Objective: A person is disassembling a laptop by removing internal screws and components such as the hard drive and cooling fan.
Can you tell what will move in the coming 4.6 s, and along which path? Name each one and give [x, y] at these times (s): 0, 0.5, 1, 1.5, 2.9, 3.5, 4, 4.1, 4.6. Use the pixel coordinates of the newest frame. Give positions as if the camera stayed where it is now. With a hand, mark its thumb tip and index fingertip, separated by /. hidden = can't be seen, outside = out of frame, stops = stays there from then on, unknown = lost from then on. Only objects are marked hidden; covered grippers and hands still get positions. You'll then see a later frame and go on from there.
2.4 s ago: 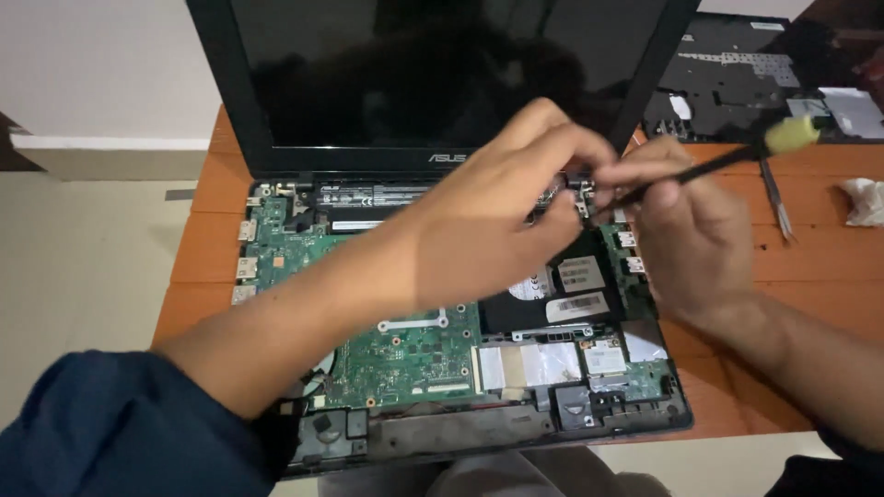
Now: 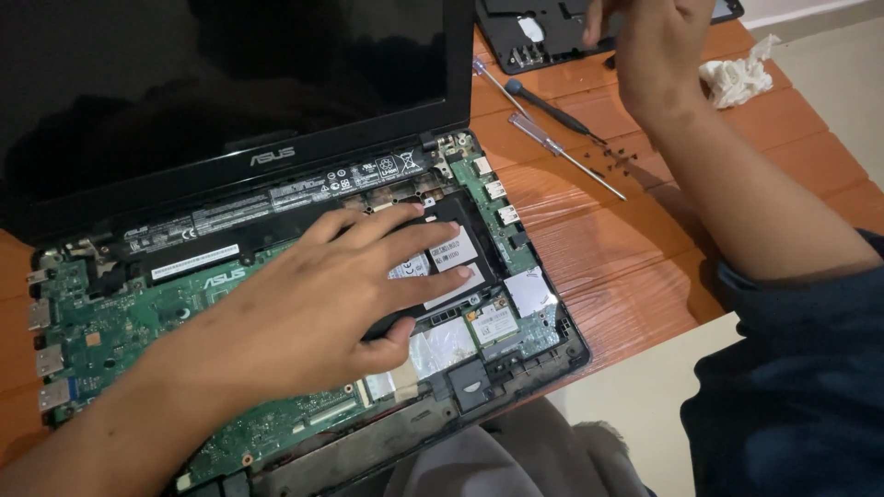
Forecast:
black screwdriver with yellow cap: hidden [591, 21] [582, 28] hidden [531, 151] [548, 100] [552, 85] [546, 89] [519, 122]
left hand: [409, 328]/[466, 278] [409, 330]/[465, 286] [417, 330]/[454, 289] [355, 215]/[377, 185] [412, 333]/[423, 283] [399, 334]/[449, 244] [393, 335]/[443, 265] [391, 333]/[444, 264] [291, 201]/[313, 154]
right hand: outside [548, 6]/[523, 11] outside/[564, 28] outside/[586, 13] [506, 199]/[495, 183] [521, 123]/[500, 142] [510, 91]/[494, 87] [503, 101]/[493, 87] [465, 141]/[465, 127]

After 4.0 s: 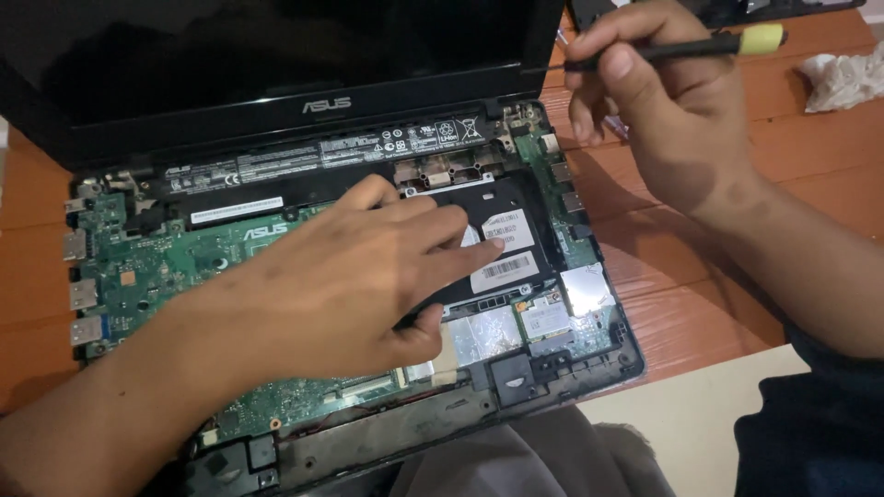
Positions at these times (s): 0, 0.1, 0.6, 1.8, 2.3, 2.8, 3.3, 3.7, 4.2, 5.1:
black screwdriver with yellow cap: [663, 52] [654, 57] [613, 94] [602, 113] [575, 72] [43, 51] [67, 125] [91, 103] [60, 129] [61, 126]
left hand: [435, 312]/[497, 245] [434, 311]/[499, 244] [352, 153]/[381, 102] outside/[13, 147] [93, 248]/[103, 187] [85, 246]/[107, 177] [19, 136]/[33, 65] outside [1, 105]/[14, 52] [62, 109]/[41, 78]
right hand: [612, 55]/[588, 49] [601, 67]/[586, 50] [545, 109]/[546, 94] [543, 128]/[535, 118] [505, 105]/[495, 82] [87, 108]/outside [107, 155]/outside [127, 147]/outside [114, 155]/outside [102, 179]/[51, 113]

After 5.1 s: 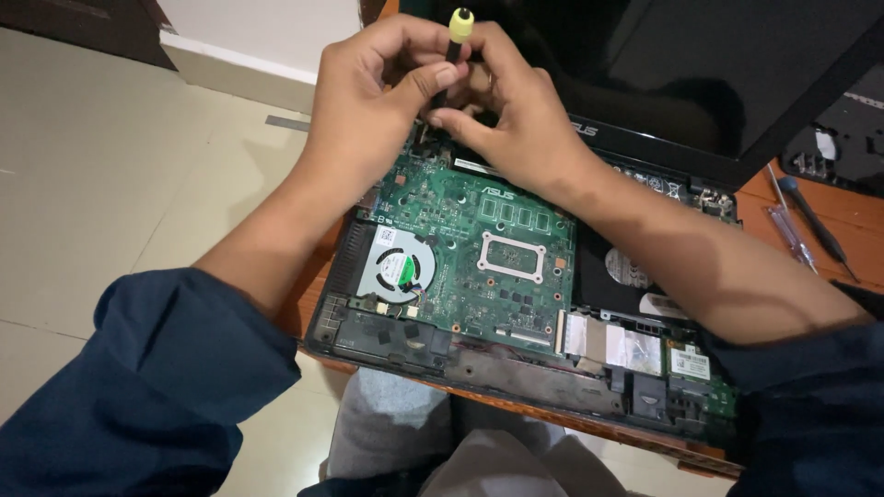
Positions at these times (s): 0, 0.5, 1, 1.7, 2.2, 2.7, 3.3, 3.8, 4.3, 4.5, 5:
black screwdriver with yellow cap: [446, 76] [445, 80] [450, 75] [445, 77] [444, 78] [437, 81] [444, 82] [437, 81] [431, 75] stops
left hand: [458, 67]/[465, 46] [464, 78]/[443, 53] [453, 59]/[461, 28] [453, 60]/[454, 43] [458, 63]/[451, 47] [466, 68]/[429, 62] [453, 50]/[463, 23] [437, 41]/[447, 11] [439, 34]/[439, 16] [441, 37]/[432, 22] [447, 39]/[424, 34]
right hand: [429, 117]/[451, 67] [431, 120]/[444, 57] [432, 111]/[444, 54] [430, 116]/[452, 91] [439, 119]/[430, 76] [432, 122]/[441, 100] [426, 118]/[425, 96] [425, 113]/[416, 85] [425, 112]/[424, 98] [419, 119]/[409, 80] [423, 121]/[420, 85]

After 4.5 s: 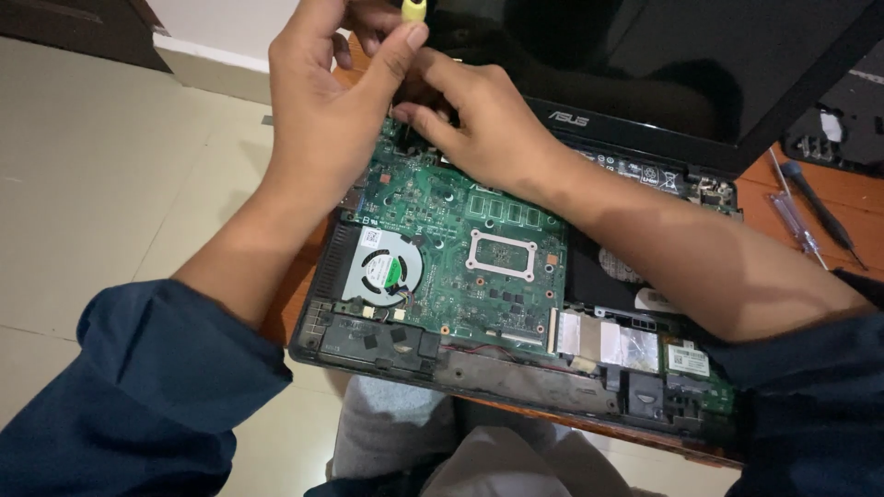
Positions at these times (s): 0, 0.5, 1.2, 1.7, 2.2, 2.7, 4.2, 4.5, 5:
black screwdriver with yellow cap: [407, 69] [406, 71] [410, 79] [407, 83] [418, 80] [420, 85] [425, 161] [425, 174] [435, 183]
left hand: [414, 28]/[404, 13] [422, 30]/[397, 26] [421, 31]/[433, 16] [443, 54]/[407, 28] [430, 34]/[435, 18] [448, 51]/[414, 29] [420, 59]/[424, 85] [421, 79]/[447, 90] [450, 160]/[471, 150]
right hand: [401, 114]/[388, 75] [405, 117]/[400, 79] [412, 110]/[396, 92] [407, 108]/[402, 90] [420, 107]/[401, 89] [406, 117]/[404, 99] [425, 217]/[422, 141] [425, 219]/[409, 182] [434, 225]/[399, 200]

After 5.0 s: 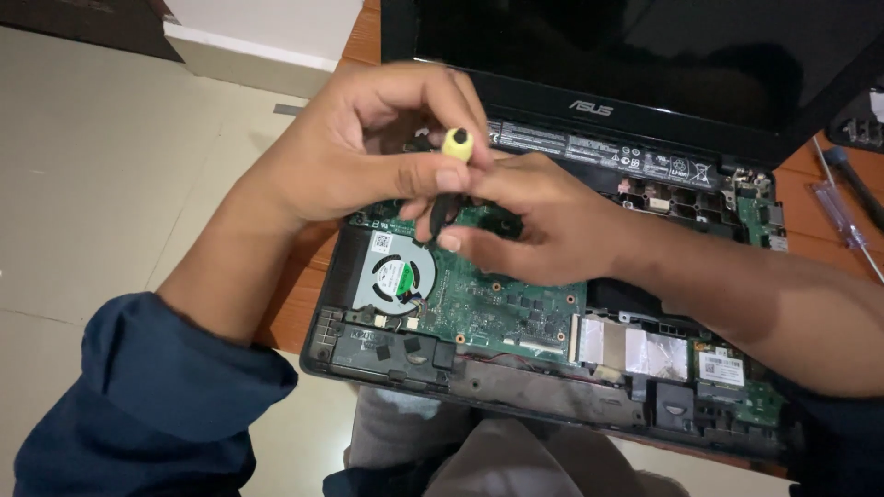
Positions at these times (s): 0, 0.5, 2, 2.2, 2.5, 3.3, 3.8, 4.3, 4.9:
black screwdriver with yellow cap: [447, 192] [465, 162] [559, 148] [558, 149] [554, 152] [553, 160] [557, 160] [552, 167] [542, 182]
left hand: [463, 170]/[486, 156] [449, 139]/[473, 126] [627, 10]/[622, 74] [604, 58]/[597, 114] [591, 71]/[572, 121] [584, 87]/[581, 121] [580, 89]/[584, 111] [586, 106]/[582, 126] [580, 126]/[571, 147]
right hand: [447, 235]/[409, 208] [455, 208]/[426, 196] [545, 182]/[528, 163] [537, 188]/[523, 170] [533, 189]/[518, 169] [535, 197]/[518, 190] [534, 197]/[520, 183] [532, 201]/[518, 188] [526, 213]/[513, 207]

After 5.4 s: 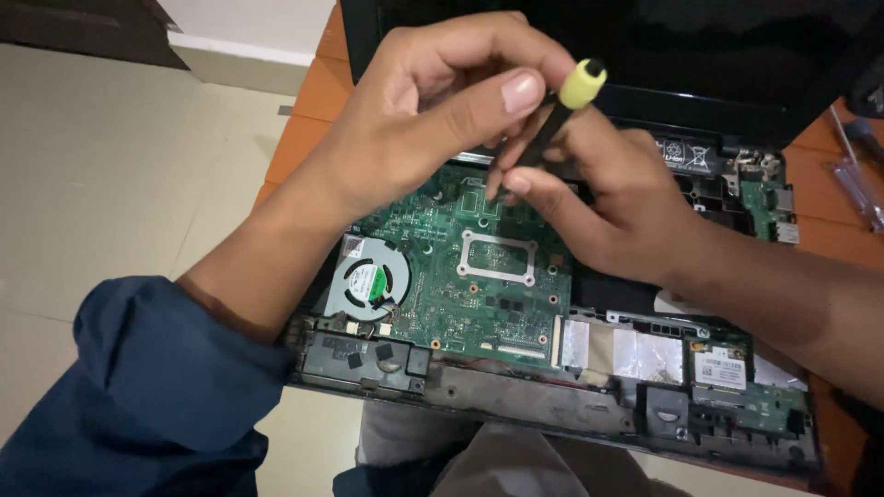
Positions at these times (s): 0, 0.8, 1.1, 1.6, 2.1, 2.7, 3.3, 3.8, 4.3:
black screwdriver with yellow cap: [541, 141] [519, 166] [518, 174] [526, 162] [515, 170] [519, 164] [608, 72] [591, 182] [625, 206]
left hand: [534, 86]/[576, 88] [542, 113]/[541, 130] [539, 121]/[538, 143] [551, 113]/[558, 125] [538, 122]/[544, 143] [541, 113]/[547, 127] [534, 199]/[541, 174] [523, 250]/[544, 195] [540, 258]/[546, 199]
right hand: [511, 181]/[505, 160] [501, 204]/[493, 185] [499, 207]/[496, 197] [507, 197]/[499, 182] [497, 205]/[490, 192] [501, 200]/[491, 182] [597, 98]/[593, 50] [590, 243]/[570, 154] [615, 248]/[670, 118]

